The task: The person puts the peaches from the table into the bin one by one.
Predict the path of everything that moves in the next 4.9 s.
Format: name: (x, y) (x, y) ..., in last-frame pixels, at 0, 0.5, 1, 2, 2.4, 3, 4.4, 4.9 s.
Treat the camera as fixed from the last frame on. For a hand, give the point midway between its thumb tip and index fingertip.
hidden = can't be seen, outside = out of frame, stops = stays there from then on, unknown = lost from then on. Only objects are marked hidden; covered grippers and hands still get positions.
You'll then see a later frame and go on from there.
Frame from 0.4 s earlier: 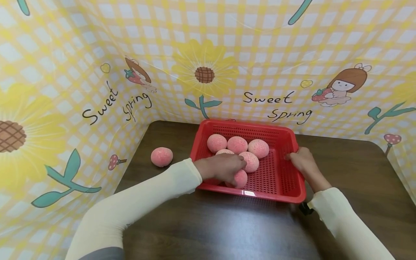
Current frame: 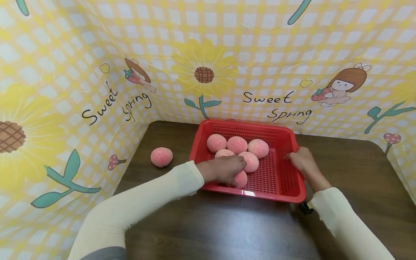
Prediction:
pink peach: (161, 157) (161, 157) (161, 157) (161, 157) (161, 157) (163, 157) (167, 147) (170, 139)
left hand: (233, 178) (234, 177) (233, 178) (187, 133) (165, 144) (160, 155) (162, 146) (166, 139)

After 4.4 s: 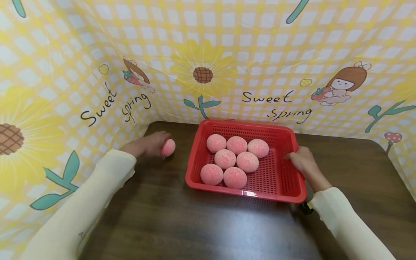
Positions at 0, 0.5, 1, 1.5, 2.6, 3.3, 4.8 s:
pink peach: (166, 147) (169, 140) (171, 133) (179, 129) (201, 129) (227, 138) (261, 179)
left hand: (162, 147) (165, 139) (166, 133) (174, 130) (199, 129) (224, 140) (256, 178)

